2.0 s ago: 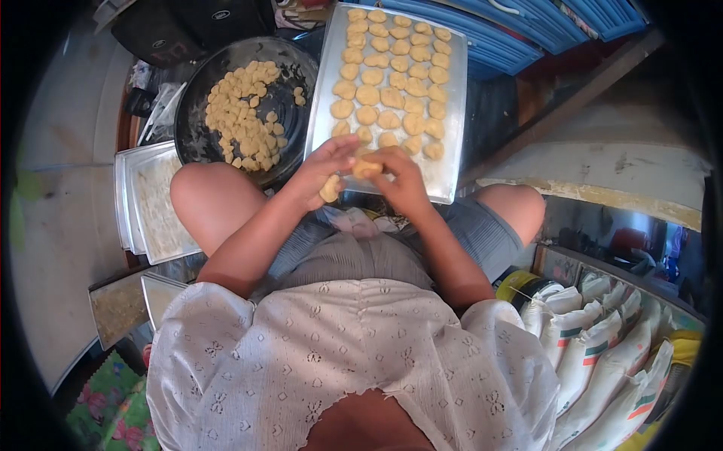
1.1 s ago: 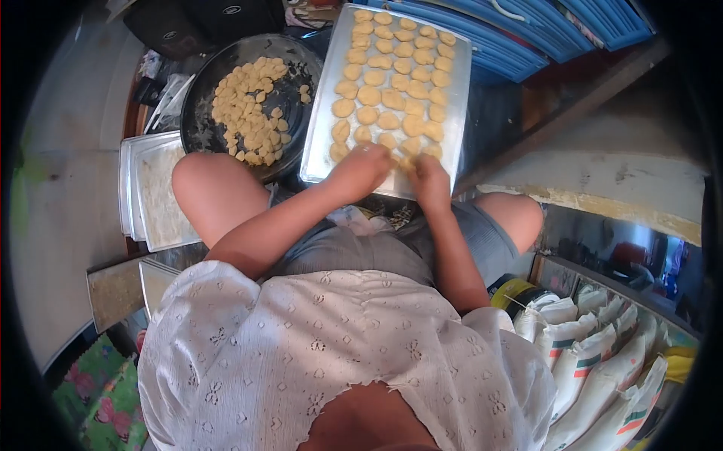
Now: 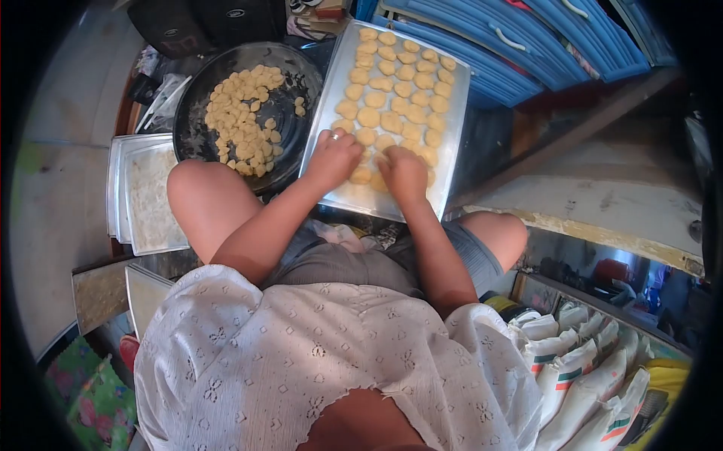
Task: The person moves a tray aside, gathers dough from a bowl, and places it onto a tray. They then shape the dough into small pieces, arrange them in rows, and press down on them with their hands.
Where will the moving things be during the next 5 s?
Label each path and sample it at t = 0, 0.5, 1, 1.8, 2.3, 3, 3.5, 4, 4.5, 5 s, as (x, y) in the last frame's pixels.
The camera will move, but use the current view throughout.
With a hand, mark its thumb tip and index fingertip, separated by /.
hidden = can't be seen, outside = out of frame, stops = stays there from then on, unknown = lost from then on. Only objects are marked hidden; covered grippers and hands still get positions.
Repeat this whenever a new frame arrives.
left hand: (357, 159)/(359, 151) (359, 158)/(360, 151) (351, 143)/(352, 136) (350, 136)/(348, 127) (348, 137)/(347, 128) (350, 141)/(348, 131) (354, 140)/(351, 131) (354, 138)/(352, 129) (363, 113)/(365, 103) (369, 99)/(375, 97)
right hand: (378, 163)/(386, 156) (379, 162)/(386, 155) (410, 112)/(402, 103) (398, 128)/(395, 115) (398, 129)/(396, 117) (420, 135)/(417, 127) (424, 116)/(420, 105) (439, 121)/(440, 110) (441, 124)/(442, 115) (455, 137)/(456, 125)

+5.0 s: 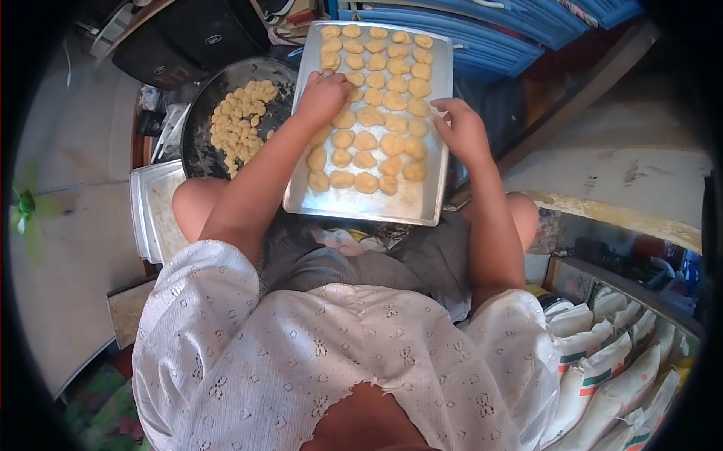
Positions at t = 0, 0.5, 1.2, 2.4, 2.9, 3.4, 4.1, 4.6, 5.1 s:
left hand: (341, 98)/(348, 95) (338, 120)/(342, 110) (375, 127)/(378, 113) (335, 146)/(333, 132) (331, 137)/(329, 123) (317, 130)/(309, 114) (338, 167)/(337, 147) (321, 159)/(315, 146) (338, 191)/(339, 171)
right hand: (436, 121)/(436, 107) (414, 130)/(412, 119) (417, 125)/(413, 116) (396, 151)/(392, 133) (405, 138)/(400, 121) (406, 134)/(403, 119) (370, 165)/(367, 152) (393, 165)/(392, 158) (412, 173)/(416, 159)

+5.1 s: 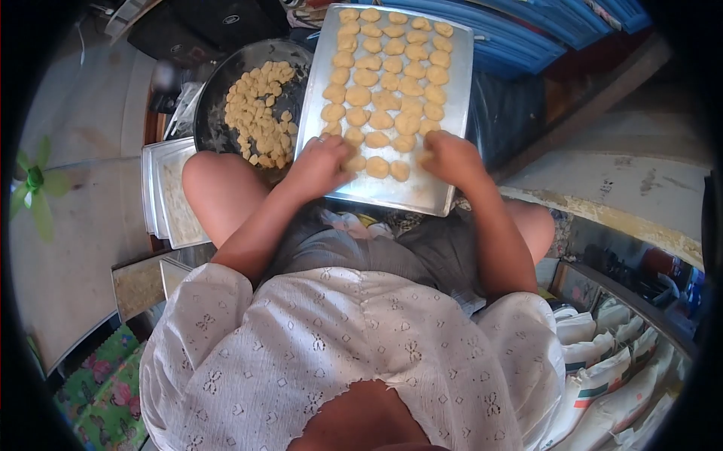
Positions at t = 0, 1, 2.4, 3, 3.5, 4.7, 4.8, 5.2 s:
left hand: (348, 173)/(350, 154) (327, 167)/(328, 151) (368, 131)/(354, 93) (352, 133)/(339, 97) (332, 159)/(335, 136) (334, 140)/(331, 113) (335, 142)/(331, 114) (161, 137)/(156, 126)
right hand: (425, 160)/(430, 147) (397, 177)/(395, 162) (365, 146)/(370, 108) (361, 136)/(365, 100) (349, 79)/(343, 66) (353, 49)/(347, 38) (352, 49)/(347, 39) (311, 64)/(324, 36)

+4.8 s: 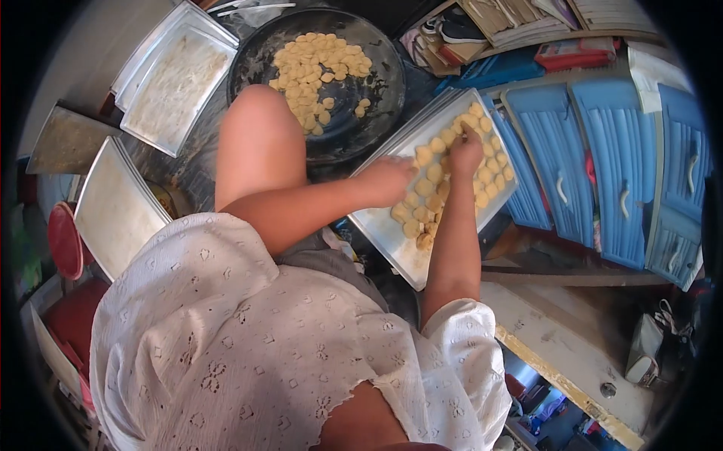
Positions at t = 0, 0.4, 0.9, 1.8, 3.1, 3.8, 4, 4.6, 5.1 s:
handful of yellow dough pieces: hidden hidden (296, 125) (302, 134) (303, 140) (317, 49) (336, 25) (363, 12) (347, 10)
left hand: (401, 195)/(413, 172) (296, 38)/(294, 17) (289, 116)/(279, 102) (298, 125)/(291, 125) (297, 144)/(305, 131) (331, 22)/(334, 20) (344, 5)/(348, 6) (353, 8)/(368, 7) outside
right hand: (459, 137)/(461, 125) (431, 120)/(456, 110) (313, 129)/(322, 123) (301, 131)/(316, 128) (298, 142)/(298, 138) (354, 28)/(339, 21) (364, 8)/(355, 4) (353, 15)/(404, 3) (471, 101)/(476, 92)

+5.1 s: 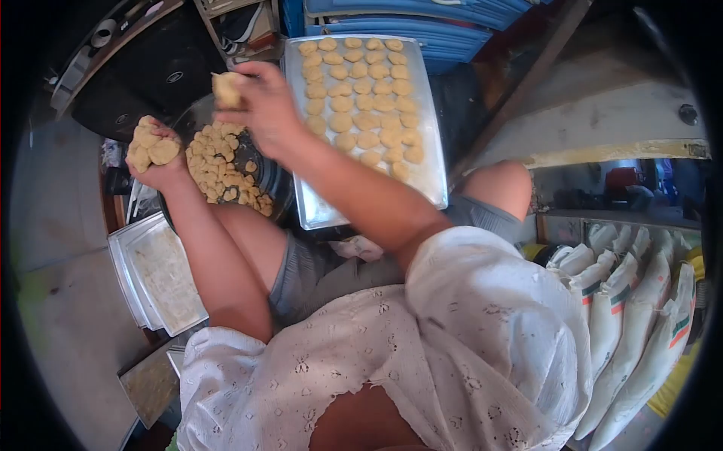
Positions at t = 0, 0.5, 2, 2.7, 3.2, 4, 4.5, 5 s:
handful of yellow dough pieces: (151, 144) (146, 150) (145, 150) (150, 139) (151, 136) (151, 133) stops
round yellow dough piece: (228, 90) (417, 173) stops
left hand: (128, 160)/(136, 126) (121, 165)/(135, 129) (120, 165)/(132, 130) (123, 154)/(137, 120) (125, 149)/(139, 115) (124, 147)/(140, 112) stops
right hand: (238, 84)/(238, 70) (422, 177)/(423, 166) (406, 111)/(414, 97) (398, 90)/(415, 80) (398, 84)/(412, 70) (394, 67)/(404, 54) (413, 83)/(423, 76) (408, 103)/(419, 92)

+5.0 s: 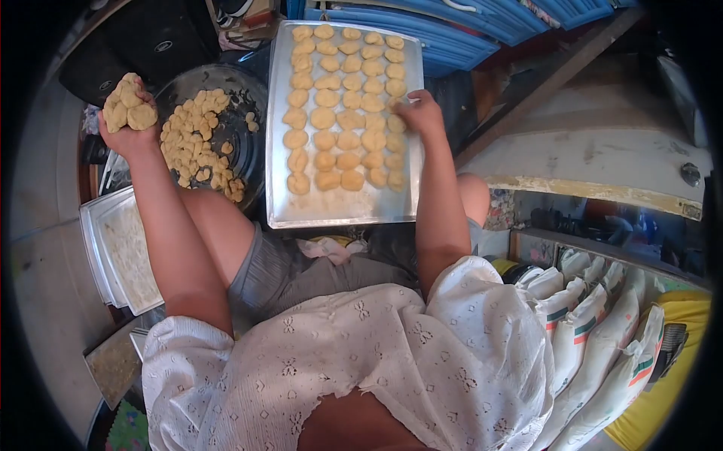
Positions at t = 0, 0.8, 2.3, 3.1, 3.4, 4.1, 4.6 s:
round yellow dough piece: (298, 183) (298, 183) (298, 183) (300, 207) (291, 211) (298, 243) (298, 243)
handful of yellow dough pieces: (129, 105) (127, 105) (181, 134) (246, 249) (249, 248) (270, 243) (300, 251)
left hand: (100, 119)/(121, 81) (100, 117)/(120, 81) (144, 130)/(173, 102) (216, 227)/(244, 213) (219, 225)/(247, 213) (250, 216)/(283, 208) (282, 209)/(311, 209)
right hand: (399, 106)/(411, 96) (399, 140)/(412, 127) (367, 168)/(372, 148) (305, 210)/(308, 201) (297, 213)/(296, 203) (337, 210)/(337, 199) (314, 240)/(300, 227)

